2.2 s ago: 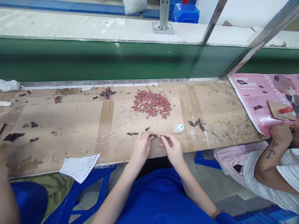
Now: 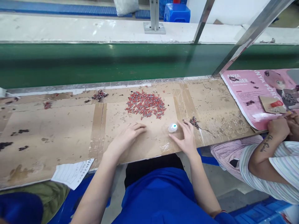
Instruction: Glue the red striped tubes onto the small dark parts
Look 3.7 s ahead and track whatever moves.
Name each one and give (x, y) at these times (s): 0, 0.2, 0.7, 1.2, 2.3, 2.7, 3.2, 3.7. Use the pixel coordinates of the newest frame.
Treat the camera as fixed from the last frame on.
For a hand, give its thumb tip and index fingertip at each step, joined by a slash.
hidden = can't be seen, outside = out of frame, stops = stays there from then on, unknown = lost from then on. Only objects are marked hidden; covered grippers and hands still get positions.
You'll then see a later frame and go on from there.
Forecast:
small glue bottle with teal nozzle: (173, 128) (173, 128) (166, 131) (160, 133) (159, 133) (168, 130) (171, 126) (168, 127)
left hand: (139, 133)/(148, 132) (141, 133)/(144, 134) (142, 138)/(144, 137) (142, 137)/(142, 137) (143, 138)/(142, 138) (143, 138)/(142, 136) (141, 118)/(142, 119) (146, 130)/(148, 132)
right hand: (171, 134)/(176, 122) (168, 132)/(171, 125) (164, 131)/(164, 129) (157, 133)/(157, 134) (156, 133)/(156, 134) (165, 130)/(165, 128) (163, 126)/(168, 122) (164, 131)/(176, 124)

